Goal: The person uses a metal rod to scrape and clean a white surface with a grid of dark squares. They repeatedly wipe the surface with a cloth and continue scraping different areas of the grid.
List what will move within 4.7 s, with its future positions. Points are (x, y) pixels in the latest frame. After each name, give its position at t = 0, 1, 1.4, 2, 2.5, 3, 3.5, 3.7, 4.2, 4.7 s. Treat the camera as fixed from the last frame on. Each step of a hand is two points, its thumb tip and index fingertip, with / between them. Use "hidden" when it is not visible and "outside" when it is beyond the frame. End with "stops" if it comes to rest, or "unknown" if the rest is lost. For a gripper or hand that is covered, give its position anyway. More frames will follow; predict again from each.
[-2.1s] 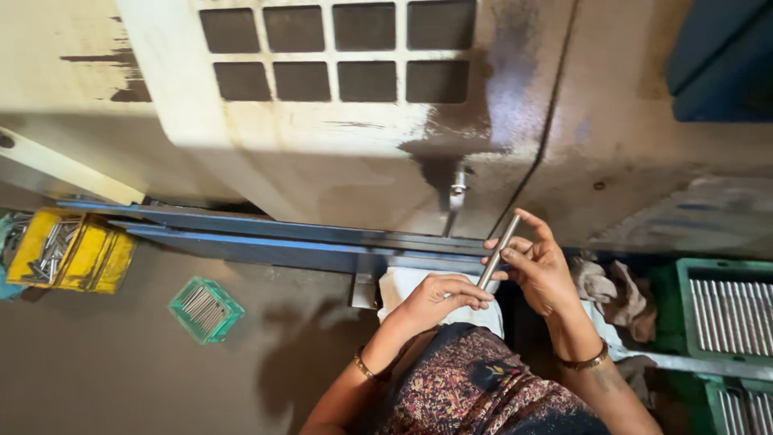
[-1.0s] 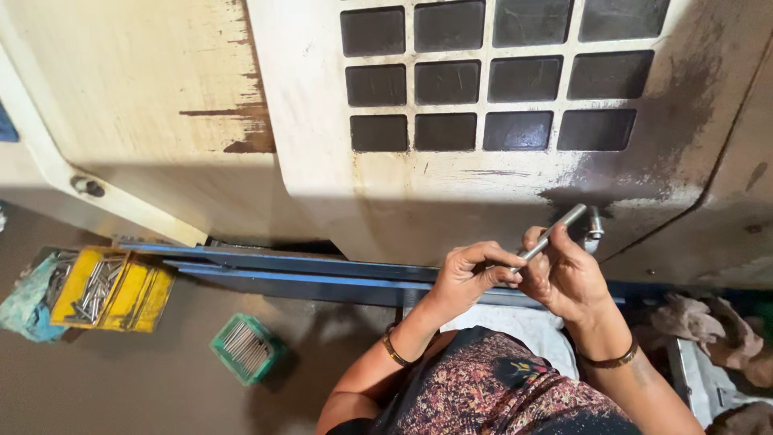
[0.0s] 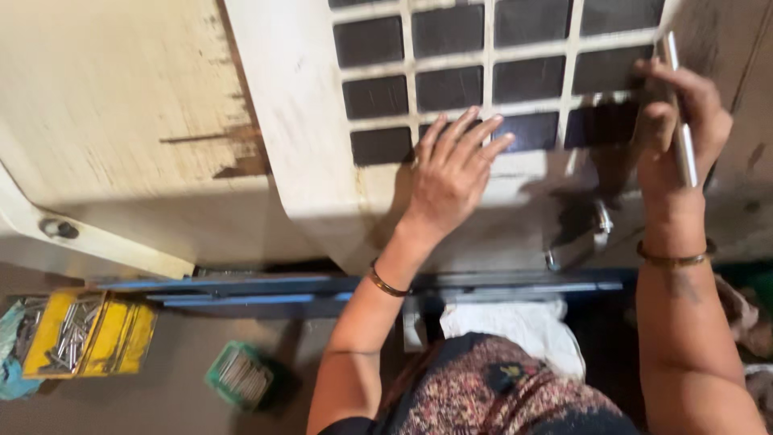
steel rod: (680, 111) (577, 182) (575, 182) (570, 181) (569, 179) (577, 177) (655, 143) (678, 141) (674, 145) (660, 145)
left hand: (490, 162)/(508, 137) (527, 183)/(548, 113) (527, 182)/(543, 115) (522, 178)/(537, 113) (523, 178)/(536, 113) (527, 177)/(538, 113) (532, 172)/(536, 109) (540, 171)/(533, 103) (538, 155)/(506, 87) (532, 155)/(503, 85)
right hand: (651, 113)/(658, 72) (542, 186)/(533, 159) (542, 183)/(537, 160) (536, 185)/(531, 162) (538, 181)/(533, 158) (542, 178)/(540, 152) (629, 146)/(622, 118) (661, 140)/(638, 116) (659, 139)/(635, 122) (645, 137)/(620, 121)

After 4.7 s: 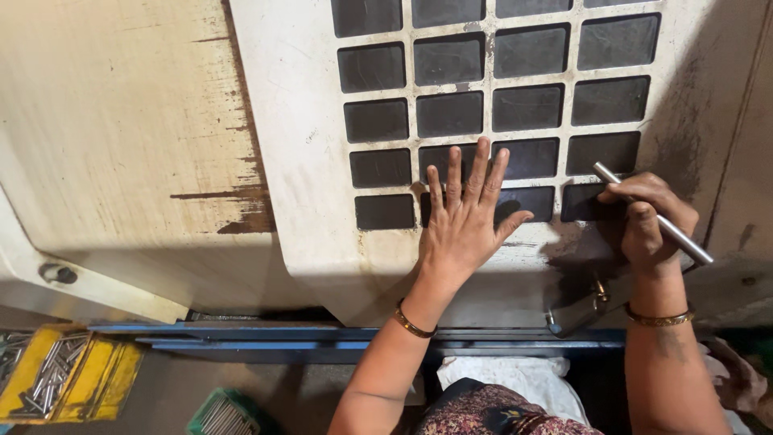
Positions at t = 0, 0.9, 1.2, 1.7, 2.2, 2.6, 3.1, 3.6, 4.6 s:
steel rod: (653, 214) (600, 202) (584, 191) (556, 190) (546, 193) (532, 197) (549, 193) (542, 193) (526, 194)
left hand: (531, 216)/(503, 151) (491, 193)/(471, 137) (476, 182)/(459, 129) (480, 187)/(484, 153) (488, 193)/(504, 163) (492, 185)/(494, 152) (498, 188)/(513, 168) (496, 179)/(510, 163) (493, 189)/(504, 169)
right hand: (639, 207)/(614, 188) (574, 188)/(560, 178) (558, 176)/(543, 169) (529, 193)/(523, 171) (511, 201)/(511, 169) (508, 209)/(514, 169) (513, 202)/(527, 177) (578, 209)/(566, 197) (519, 199)/(510, 183)

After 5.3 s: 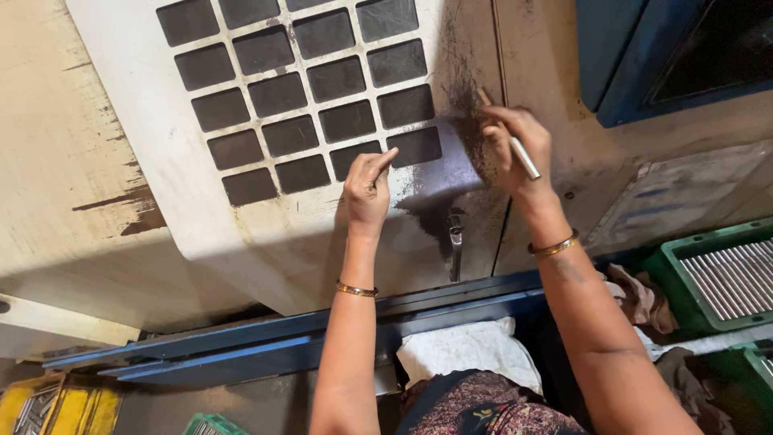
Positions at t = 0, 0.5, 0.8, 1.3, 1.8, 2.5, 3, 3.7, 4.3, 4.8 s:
steel rod: (508, 134) (518, 148) (507, 155) (510, 155) (543, 136) (517, 138) (513, 147) (516, 146) stops
left hand: (387, 164)/(393, 149) (401, 170)/(405, 150) (414, 174)/(415, 154) (412, 174)/(414, 156) (407, 170)/(410, 153) (461, 212)/(449, 178) (448, 229)/(453, 189) (450, 234)/(460, 190) (453, 236)/(463, 193) (455, 236)/(466, 193)
right hand: (484, 126)/(487, 107) (496, 143)/(510, 118) (482, 156)/(498, 130) (484, 152)/(499, 129) (528, 126)/(537, 109) (505, 128)/(511, 111) (498, 134)/(503, 119) (501, 133)/(506, 119) stops

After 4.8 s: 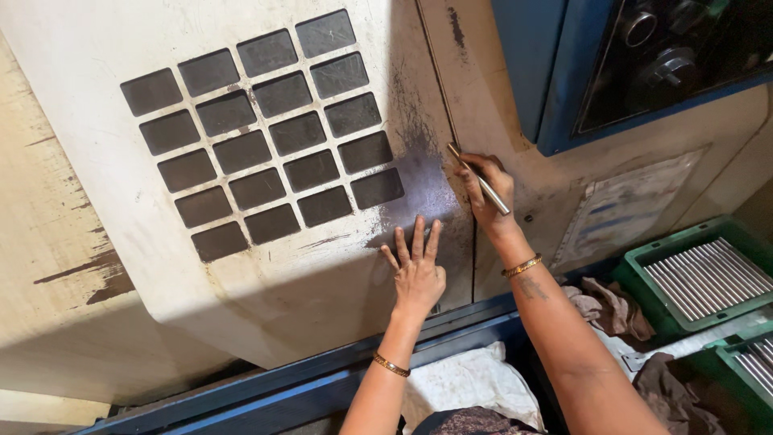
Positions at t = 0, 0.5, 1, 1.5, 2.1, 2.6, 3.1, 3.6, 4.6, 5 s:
steel rod: (478, 179) (478, 179) (480, 179) (492, 180) (472, 353) (440, 335) (435, 311) (421, 313) (448, 336) (476, 325)
left hand: (433, 266)/(438, 224) (433, 267)/(438, 225) (433, 267)/(439, 224) (436, 263)/(442, 219) (450, 370)/(459, 349) (390, 354)/(407, 343) (386, 337)/(399, 320) (368, 336)/(379, 323) (444, 379)/(451, 373) (432, 313)/(437, 298)
right hand: (463, 169)/(466, 156) (462, 168)/(466, 156) (462, 168)/(466, 155) (480, 168)/(474, 161) (473, 332)/(458, 345) (494, 301)/(453, 315) (478, 279)/(446, 285) (467, 289)/(434, 293) (462, 309)/(432, 298) (503, 311)/(470, 313)

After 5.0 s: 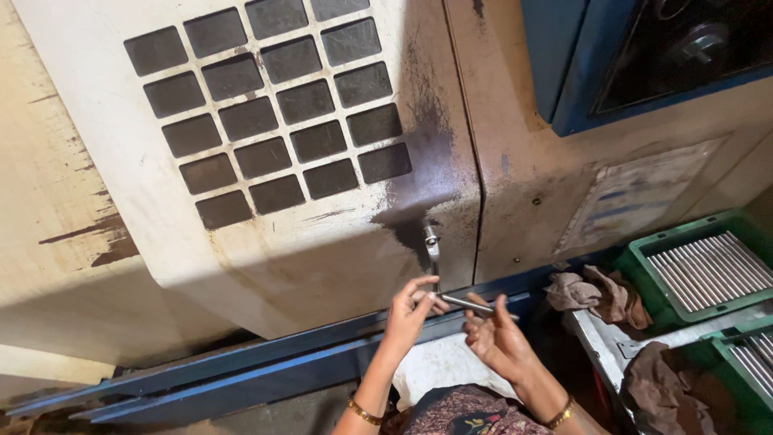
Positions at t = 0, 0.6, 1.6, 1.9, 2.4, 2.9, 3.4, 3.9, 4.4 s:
steel rod: (476, 307) (517, 184) (465, 164) (462, 164) (480, 155) (487, 157) (507, 154) (508, 162) (509, 163)
left hand: (433, 293)/(439, 279) (413, 193)/(418, 177) (455, 218)/(451, 179) (461, 233)/(462, 193) (442, 235)/(461, 201) (437, 237)/(460, 202) (446, 210)/(451, 189) (455, 158)/(441, 121) (456, 160)/(442, 121)
right hand: (503, 294)/(471, 295) (504, 188)/(495, 163) (448, 168)/(448, 147) (444, 170)/(445, 148) (457, 159)/(461, 138) (466, 160)/(470, 140) (482, 155)/(486, 138) (485, 160)/(484, 147) (486, 161)/(484, 149)

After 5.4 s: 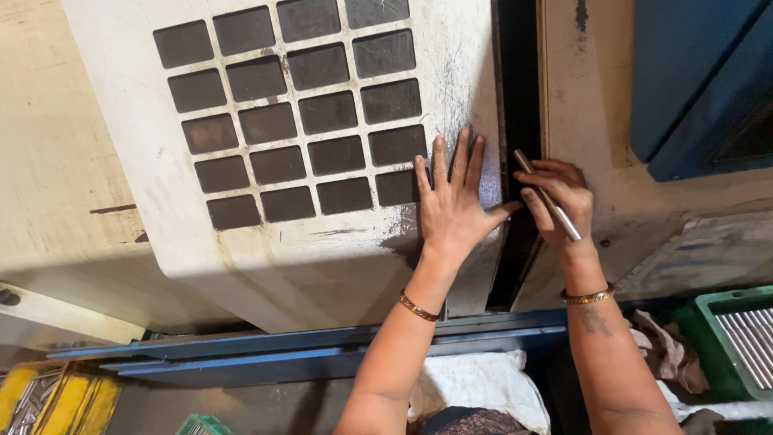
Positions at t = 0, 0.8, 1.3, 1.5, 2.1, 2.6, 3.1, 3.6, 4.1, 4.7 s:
steel rod: (547, 195) (554, 190) (584, 185) (611, 181) (629, 180) (476, 190) (479, 176) (469, 164) (452, 166) (449, 164)
white sliding machine door with grid window: (301, 140) (301, 140) (303, 138) (297, 140) (274, 146) (269, 155) stops
steel rod: hidden hidden hidden hidden (468, 155) (468, 155) (488, 158) (483, 174) (477, 170) (469, 166)
left hand: (517, 207)/(477, 138) (511, 201)/(478, 136) (491, 196)/(461, 136) (474, 195)/(448, 137) (444, 187)/(407, 146) (437, 200)/(407, 158) (441, 206)/(411, 163) stops
right hand: (522, 186)/(523, 174) (530, 181)/(531, 168) (561, 176)/(561, 165) (586, 174)/(585, 161) (646, 167)/(585, 164) (471, 148)/(455, 147) (499, 143)/(477, 142) (489, 138)/(462, 153) (452, 147)/(449, 159) (428, 160)/(452, 149)

